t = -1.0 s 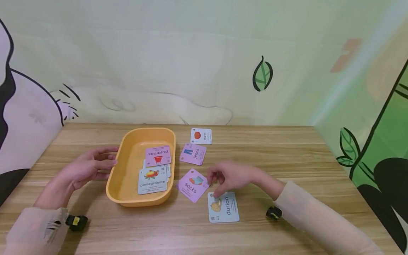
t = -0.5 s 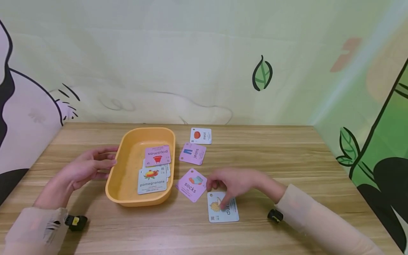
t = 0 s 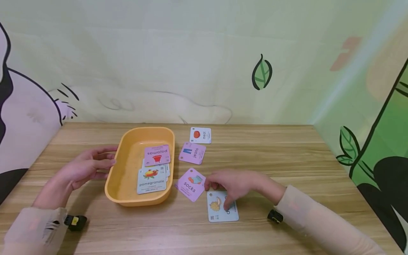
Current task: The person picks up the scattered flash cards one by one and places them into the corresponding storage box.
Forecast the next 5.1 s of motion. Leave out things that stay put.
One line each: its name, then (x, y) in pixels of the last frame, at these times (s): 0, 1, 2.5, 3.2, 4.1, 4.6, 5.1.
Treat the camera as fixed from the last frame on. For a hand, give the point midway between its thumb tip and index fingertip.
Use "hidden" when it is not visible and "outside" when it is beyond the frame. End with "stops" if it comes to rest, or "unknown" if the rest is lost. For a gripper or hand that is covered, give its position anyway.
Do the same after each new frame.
light blue durian flash card: (222, 206) (223, 204) (215, 186) (196, 160) (173, 154) (163, 156) (164, 159)
right hand: (212, 195) (212, 192) (215, 168) (202, 148) (183, 144) (173, 146) (171, 149)

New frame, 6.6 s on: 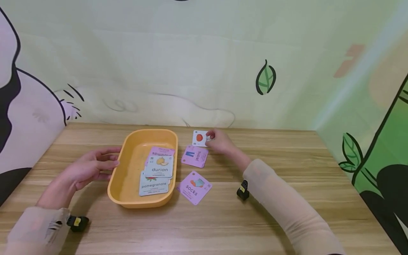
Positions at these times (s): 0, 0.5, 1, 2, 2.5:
right hand: (204, 138) (207, 136) (206, 138) (212, 140) (214, 140)

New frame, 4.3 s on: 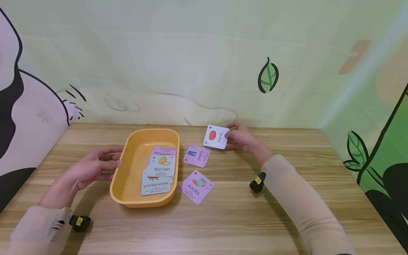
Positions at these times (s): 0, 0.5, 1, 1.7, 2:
white meat flash card: (216, 137) (213, 135) (207, 136) (182, 145) (174, 148)
right hand: (221, 132) (219, 130) (213, 130) (191, 136) (183, 139)

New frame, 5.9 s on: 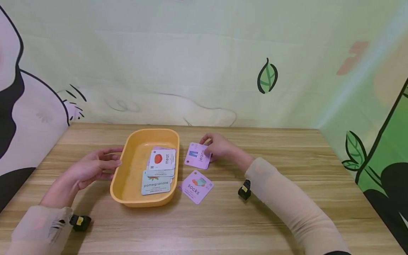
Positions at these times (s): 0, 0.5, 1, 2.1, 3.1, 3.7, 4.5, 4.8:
purple jeans flash card: (198, 156) (200, 152) (202, 143) (177, 151) (168, 160) (160, 166) stops
right hand: (201, 148) (203, 144) (206, 137) (182, 143) (174, 148) (171, 150) (182, 147) (186, 155)

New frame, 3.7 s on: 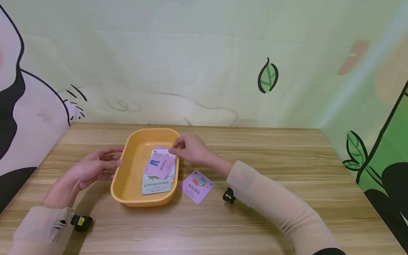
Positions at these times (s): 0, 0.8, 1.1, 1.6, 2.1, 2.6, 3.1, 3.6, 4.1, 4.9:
purple socks flash card: (198, 186) (198, 186) (198, 186) (198, 186) (197, 187) (196, 186) (197, 186) (199, 184) (200, 180) (201, 177)
right hand: (172, 149) (182, 147) (186, 155) (192, 173) (195, 177) (197, 178) (199, 177) (200, 173) (200, 169) (202, 163)

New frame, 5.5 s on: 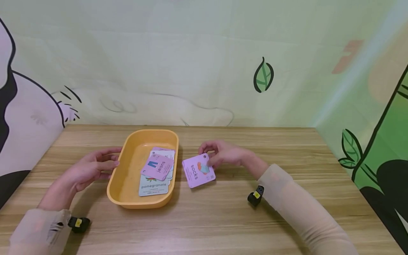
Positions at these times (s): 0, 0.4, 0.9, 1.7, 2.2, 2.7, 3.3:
purple socks flash card: (199, 171) (195, 163) (180, 154) (164, 156) (160, 165) stops
left hand: (126, 154) (126, 154) (126, 154) (126, 154) (126, 154) (127, 155) (118, 149)
right hand: (201, 158) (198, 152) (188, 146) (174, 149) (173, 151) (189, 151) (232, 148)

